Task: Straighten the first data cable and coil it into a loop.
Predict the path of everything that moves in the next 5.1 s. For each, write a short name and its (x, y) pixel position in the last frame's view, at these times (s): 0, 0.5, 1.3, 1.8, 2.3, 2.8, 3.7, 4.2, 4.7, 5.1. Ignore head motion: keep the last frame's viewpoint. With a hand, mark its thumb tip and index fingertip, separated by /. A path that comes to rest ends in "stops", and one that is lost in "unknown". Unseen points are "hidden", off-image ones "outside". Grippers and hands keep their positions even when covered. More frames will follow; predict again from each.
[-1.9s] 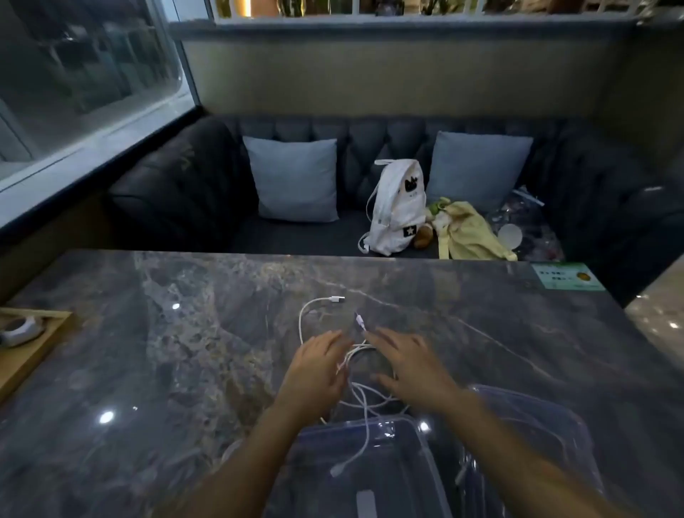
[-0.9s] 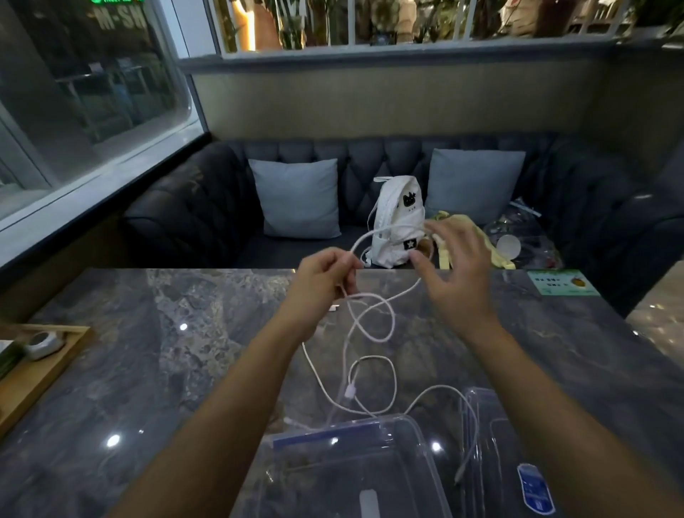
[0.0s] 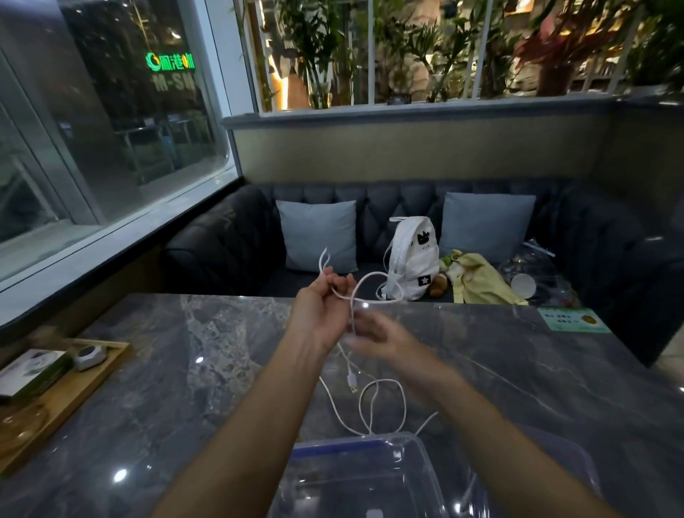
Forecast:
white data cable: (358, 297) (356, 316) (344, 330) (372, 345) (414, 337) (419, 305) (397, 364) (414, 373) (420, 321) (407, 314)
left hand: (333, 274)/(333, 268) (273, 297)/(265, 288) (286, 330)/(274, 334) (362, 328)/(367, 331) (340, 341)/(329, 369) (355, 349)/(350, 375) (397, 366)/(400, 391) (386, 410)/(376, 436) (370, 445)/(383, 450) (342, 355)/(333, 383)
right hand: (343, 341)/(340, 318) (422, 310)/(416, 322) (380, 363)/(381, 339) (375, 349)/(369, 364) (450, 327)/(450, 297) (426, 301)/(420, 302) (393, 362)/(394, 371) (413, 363)/(425, 368) (427, 303)/(430, 306) (426, 299)/(425, 294)

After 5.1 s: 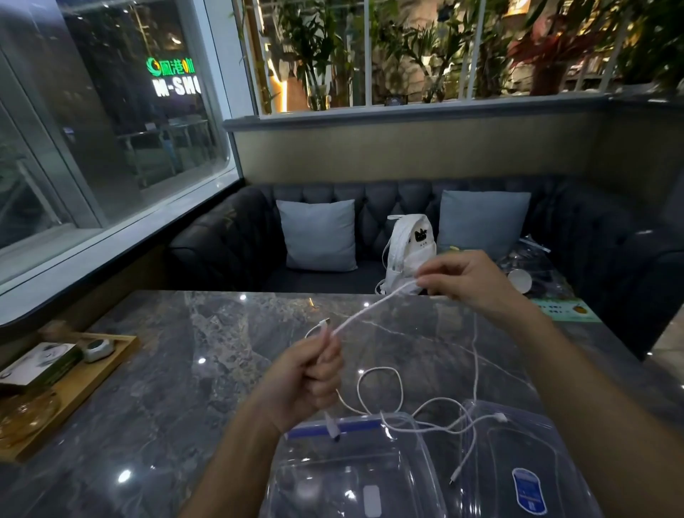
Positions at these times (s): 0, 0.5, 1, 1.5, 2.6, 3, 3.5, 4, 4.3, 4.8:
white data cable: (395, 293) (371, 311) (337, 349) (356, 334) (371, 376) (383, 373) (367, 364) (318, 330) (310, 368) (348, 342)
left hand: (337, 329)/(329, 356) (244, 307)/(254, 301) (317, 329)/(338, 338) (345, 347)/(350, 354) (342, 333)/(353, 354) (357, 334)/(356, 347) (331, 322)/(327, 347) (273, 302)/(274, 314) (296, 311)/(308, 324) (340, 332)/(335, 370)
right hand: (415, 282)/(414, 277) (426, 323)/(412, 308) (351, 342)/(347, 340) (364, 303)/(362, 298) (369, 336)/(380, 347) (374, 335)/(369, 342) (376, 336)/(372, 344) (386, 361)/(349, 341) (342, 379)/(321, 379) (359, 330)/(354, 326)

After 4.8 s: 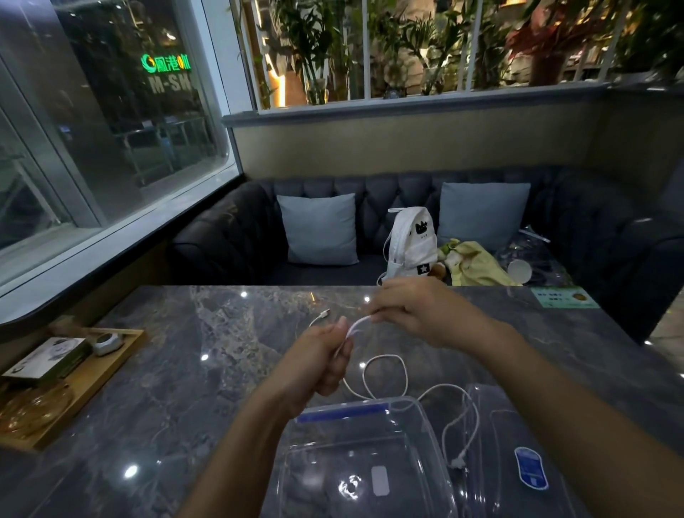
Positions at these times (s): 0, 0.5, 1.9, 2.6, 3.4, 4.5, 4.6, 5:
white data cable: (356, 326) (351, 344) (344, 338) (319, 357) (360, 340) (375, 334) (375, 338) (380, 345)
left hand: (348, 317)/(344, 352) (328, 309)/(310, 345) (311, 306)/(304, 330) (322, 309)/(331, 333) (343, 298)/(341, 334) (351, 315)/(340, 330) (354, 314)/(348, 329) (355, 312)/(342, 333)
right hand: (367, 313)/(362, 310) (367, 339)/(354, 328) (372, 333)/(360, 320) (334, 371)/(334, 369) (370, 311)/(377, 334) (391, 310)/(391, 314) (388, 308)/(388, 310) (385, 337)/(395, 329)

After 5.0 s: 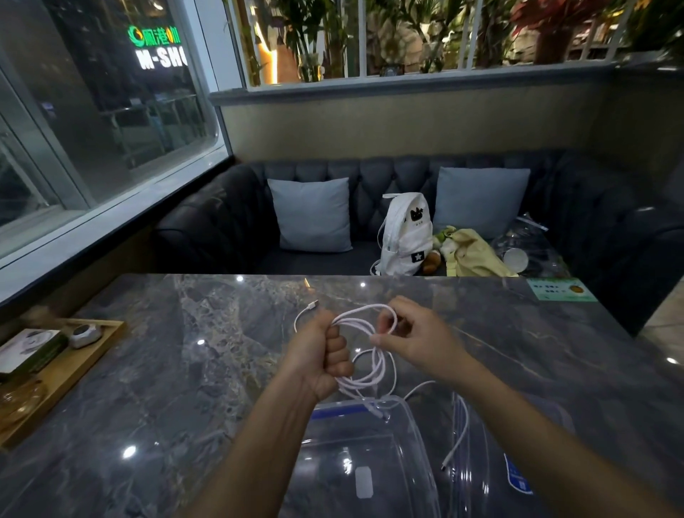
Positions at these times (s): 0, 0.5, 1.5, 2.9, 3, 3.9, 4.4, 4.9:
white data cable: (363, 347) (363, 354) (367, 367) (366, 370) (369, 368) (380, 375) (365, 350) (373, 335)
left hand: (338, 310)/(321, 336) (345, 312)/(323, 338) (359, 316)/(358, 347) (353, 364)/(351, 350) (359, 357)/(364, 347) (365, 378)/(340, 385) (338, 337)/(349, 369) (362, 357)/(361, 379)
right hand: (369, 339)/(379, 331) (370, 370)/(373, 366) (363, 343)/(378, 362) (366, 348)/(378, 368) (372, 346)/(377, 362) (382, 356)/(383, 362) (394, 348)/(383, 350) (374, 330)/(369, 324)

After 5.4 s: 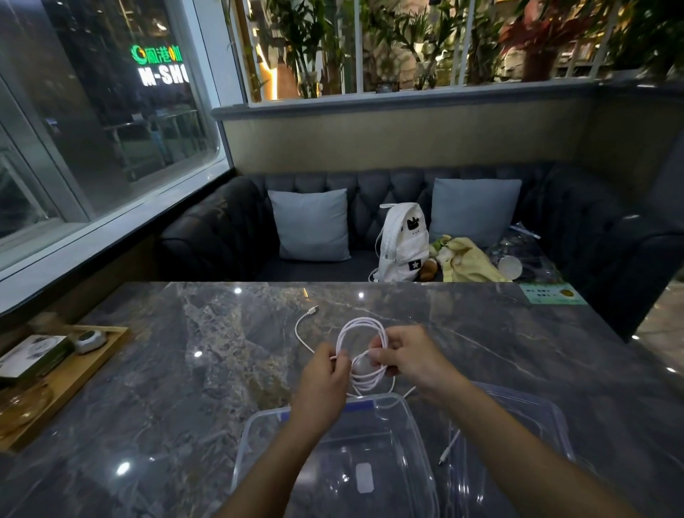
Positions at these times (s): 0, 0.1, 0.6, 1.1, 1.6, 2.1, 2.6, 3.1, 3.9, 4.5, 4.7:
white data cable: (361, 350) (358, 353) (364, 345) (378, 344) (381, 349) (360, 357) (360, 372) (363, 378) (368, 387) (375, 390) (366, 392)
left hand: (341, 351)/(347, 365) (341, 349)/(347, 363) (344, 345)/(350, 359) (355, 335)/(363, 349) (359, 347)/(367, 364) (349, 346)/(345, 361) (358, 353)/(372, 358) (362, 373)/(368, 360) (355, 368)/(362, 354) (354, 359)/(359, 365) (359, 369)/(363, 367)
right hand: (365, 352)/(368, 351) (360, 358)/(368, 341) (373, 339)/(383, 338) (383, 327)/(373, 319) (399, 314)/(393, 322) (372, 321)/(368, 332) (374, 338)/(370, 345) (374, 345)/(369, 351) (375, 367)/(369, 380) (360, 368)/(366, 379) (369, 371)/(360, 350)

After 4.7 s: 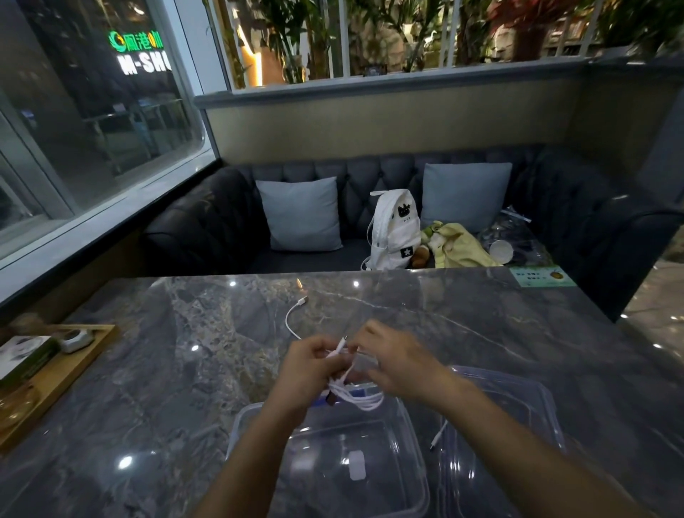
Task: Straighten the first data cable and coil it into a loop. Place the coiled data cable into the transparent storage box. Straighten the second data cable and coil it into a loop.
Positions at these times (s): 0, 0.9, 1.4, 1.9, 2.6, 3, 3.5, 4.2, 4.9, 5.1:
white data cable: (355, 382) (356, 366) (353, 377) (346, 370) (320, 363) (294, 416) (291, 447) (299, 450) (289, 450) (289, 450)
white data cable: (293, 331) (293, 331) (293, 331) (293, 331) (293, 331) (293, 331) (293, 331) (293, 331) (368, 351) (373, 348)
left hand: (347, 359)/(352, 357) (347, 338)/(356, 338) (349, 353)/(345, 347) (327, 341)/(334, 354) (280, 344)/(314, 359) (277, 420)/(273, 410) (268, 429)/(269, 409) (287, 431)/(284, 425) (431, 386)/(433, 375) (432, 389)/(445, 354)
right hand: (358, 361)/(348, 340) (359, 344)/(361, 346) (348, 358)/(359, 356) (365, 340)/(342, 336) (333, 374)/(329, 371) (305, 419)/(299, 421) (303, 440)/(305, 458) (321, 436)/(325, 436) (453, 382)/(454, 394) (457, 389)/(456, 393)

